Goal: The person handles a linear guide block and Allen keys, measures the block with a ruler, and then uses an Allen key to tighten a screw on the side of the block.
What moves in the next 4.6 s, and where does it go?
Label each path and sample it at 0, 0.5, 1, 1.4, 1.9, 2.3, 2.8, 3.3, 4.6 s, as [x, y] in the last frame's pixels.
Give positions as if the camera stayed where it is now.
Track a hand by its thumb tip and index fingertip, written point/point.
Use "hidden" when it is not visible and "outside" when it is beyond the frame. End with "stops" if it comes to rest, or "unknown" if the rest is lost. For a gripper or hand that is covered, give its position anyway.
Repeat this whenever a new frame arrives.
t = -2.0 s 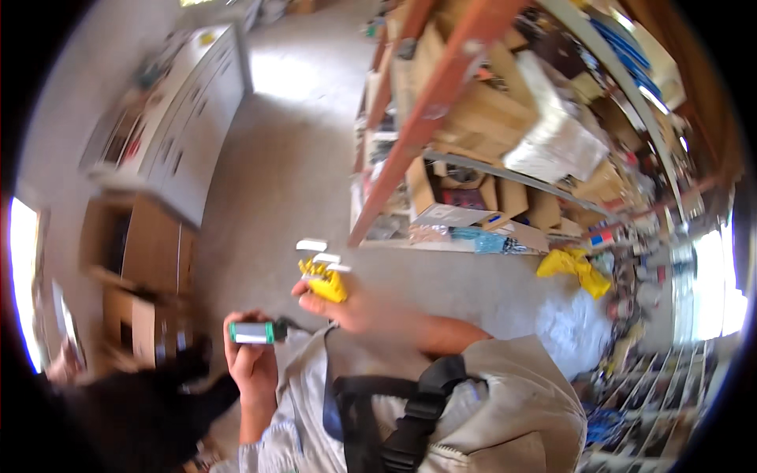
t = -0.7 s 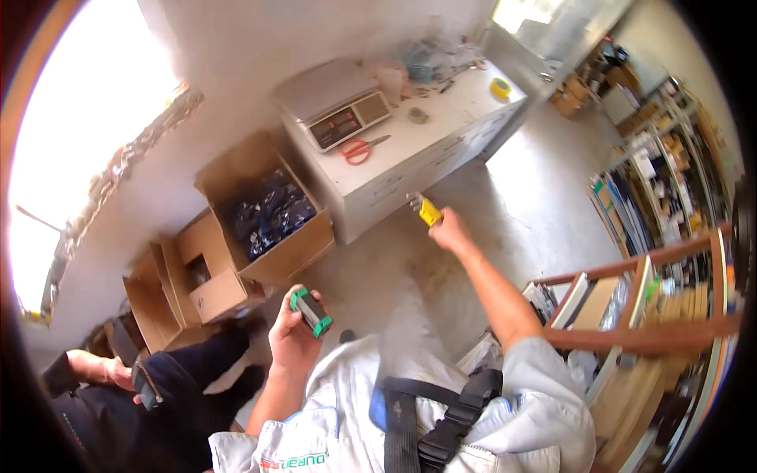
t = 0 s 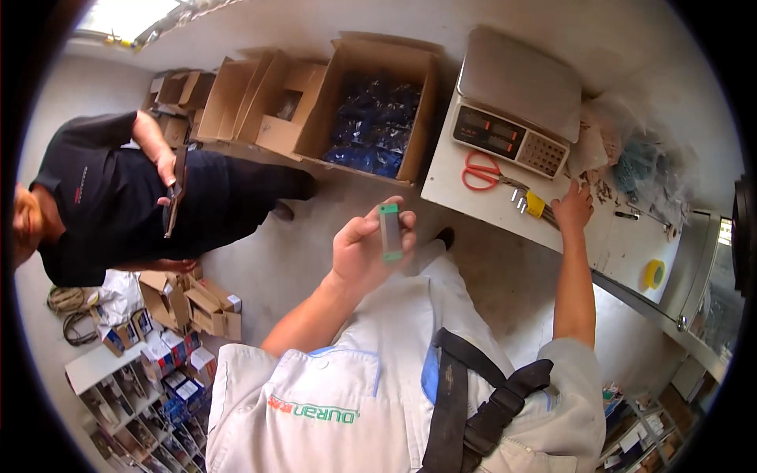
steel linear guide block with green ends: [390, 232] [361, 237] [341, 285] [307, 277] [315, 310] [321, 317] [320, 317] [316, 313] [317, 311]
small beige tape measure: [546, 220] [533, 220] [369, 311] [402, 356] [390, 368] [381, 377] [383, 374] [381, 370] [379, 368]
left hand: [370, 222]/[397, 199] [356, 230]/[378, 216] [348, 310]/[355, 274] [309, 296]/[322, 260] [295, 298]/[339, 280] [293, 278]/[349, 293] [295, 280]/[346, 296] [292, 278]/[342, 291] [291, 278]/[343, 287]
right hand: [562, 199]/[570, 185] [548, 210]/[542, 204] [352, 325]/[371, 311] [417, 331]/[418, 325] [370, 335]/[374, 337] [363, 346]/[369, 341] [364, 342]/[370, 340] [360, 336]/[367, 335] [358, 337]/[367, 333]

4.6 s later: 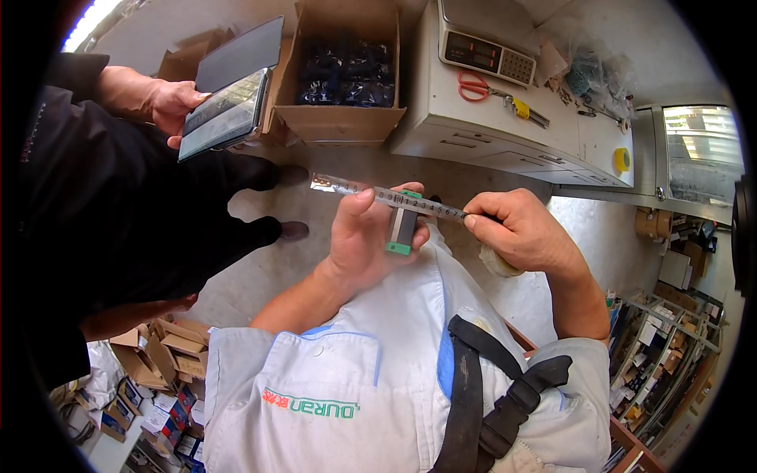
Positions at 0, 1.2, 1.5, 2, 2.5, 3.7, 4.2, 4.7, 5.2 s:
steel linear guide block with green ends: [403, 223] [405, 223] [404, 223] [405, 224] [405, 222] [417, 207] stops
small beige tape measure: [500, 259] [502, 260] [502, 261] [501, 260] [500, 259] [467, 268] stops
left hand: [363, 185]/[423, 185] [367, 184]/[425, 185] [367, 185]/[425, 186] [367, 185]/[425, 186] [364, 185]/[425, 185] [416, 187]/[409, 172] [417, 185]/[413, 170] stops
right hand: [475, 221]/[473, 223] [476, 221]/[475, 223] [477, 221]/[476, 223] [477, 221]/[475, 224] [475, 220]/[475, 222] [458, 223]/[453, 225] stops

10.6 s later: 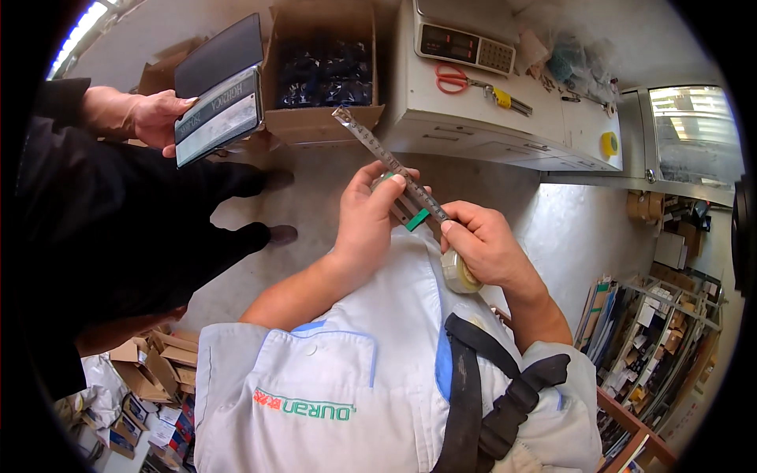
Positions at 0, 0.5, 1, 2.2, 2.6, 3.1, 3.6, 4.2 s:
steel linear guide block with green ends: [402, 202] [401, 201] hidden [403, 201] [402, 200] [398, 193] [424, 214] [408, 209]
small beige tape measure: [459, 271] [459, 270] [459, 270] [461, 270] [459, 267] [462, 267] [498, 251] [498, 257]
right hand: [448, 225]/[436, 226] [447, 224]/[434, 226] [447, 225]/[434, 226] [450, 225]/[435, 223] [447, 223]/[437, 228] [448, 221]/[438, 227] [473, 211]/[469, 226] [476, 217]/[460, 216]

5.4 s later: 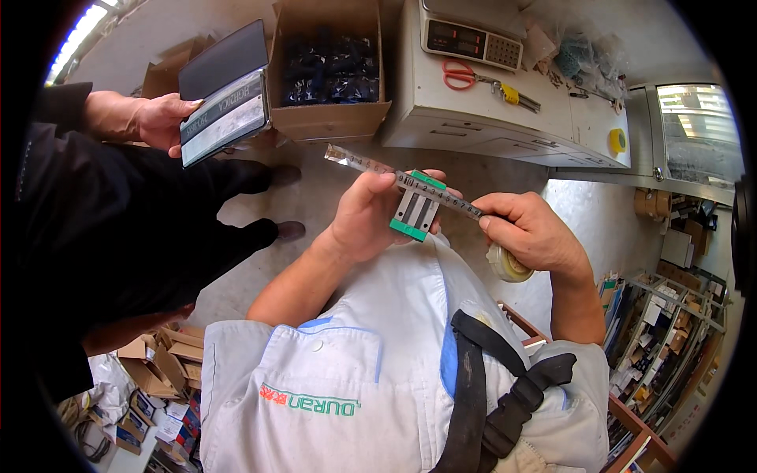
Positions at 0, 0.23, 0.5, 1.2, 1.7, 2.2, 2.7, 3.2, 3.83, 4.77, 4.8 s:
steel linear guide block with green ends: [418, 206] [417, 205] [416, 204] [413, 203] [404, 201] [399, 200] [390, 194] [417, 192] [414, 187] [394, 176] [395, 174]
small beige tape measure: [509, 263] [508, 262] [506, 260] [505, 259] [499, 248] [493, 257] [490, 262] [504, 271] [521, 264] [497, 230] [499, 222]
left hand: [390, 168]/[445, 173] [391, 170]/[442, 172] [390, 169]/[441, 170] [386, 169]/[439, 171] [377, 191]/[424, 167] [382, 202]/[407, 167] [374, 194]/[398, 162] [418, 196]/[414, 153] [427, 198]/[407, 145] [405, 190]/[386, 141] [406, 188]/[387, 140]
right hand: [489, 222]/[475, 220] [489, 222]/[474, 218] [489, 220]/[473, 218] [486, 219]/[473, 219] [487, 200]/[473, 196] [482, 213]/[466, 208] [478, 217]/[463, 210] [493, 226]/[480, 219] [510, 224]/[498, 220] [492, 193]/[483, 195] [494, 187]/[485, 191]

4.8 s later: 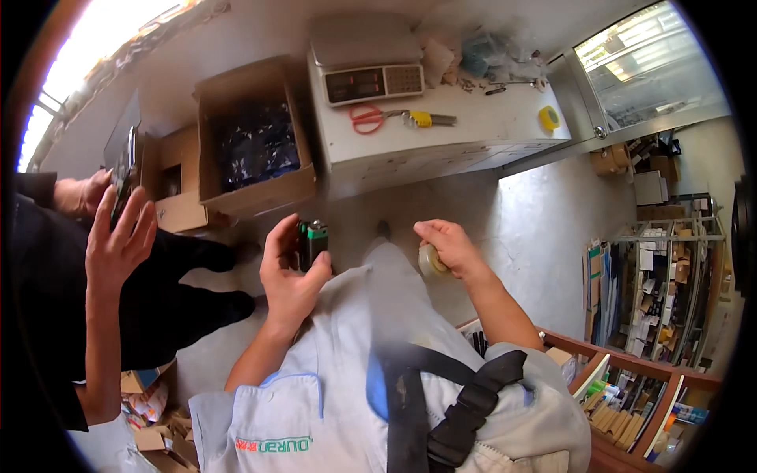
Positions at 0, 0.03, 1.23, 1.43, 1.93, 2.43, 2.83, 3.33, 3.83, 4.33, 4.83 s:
steel linear guide block with green ends: [312, 245] [313, 242] [414, 146] [418, 134] [386, 153] [392, 160] [404, 150] [406, 149] [419, 159] [430, 172] [435, 175]
small beige tape measure: [433, 260] [434, 251] [474, 111] stops
left hand: [325, 254]/[298, 215] [326, 252]/[299, 214] [415, 161]/[399, 115] [422, 146]/[400, 106] [401, 180]/[374, 140] [410, 185]/[385, 154] [416, 175]/[400, 152] [423, 166]/[403, 139] [436, 175]/[412, 151] [444, 188]/[424, 164] [449, 192]/[430, 165]
right hand: [421, 226]/[415, 229] [422, 219]/[417, 224] [434, 148]/[411, 145] [439, 137]/[414, 128] [410, 150]/[385, 138] [413, 161]/[393, 133] [426, 152]/[408, 127] [441, 135]/[417, 150] [453, 145]/[425, 167] [468, 162]/[441, 177] [468, 167]/[447, 182]

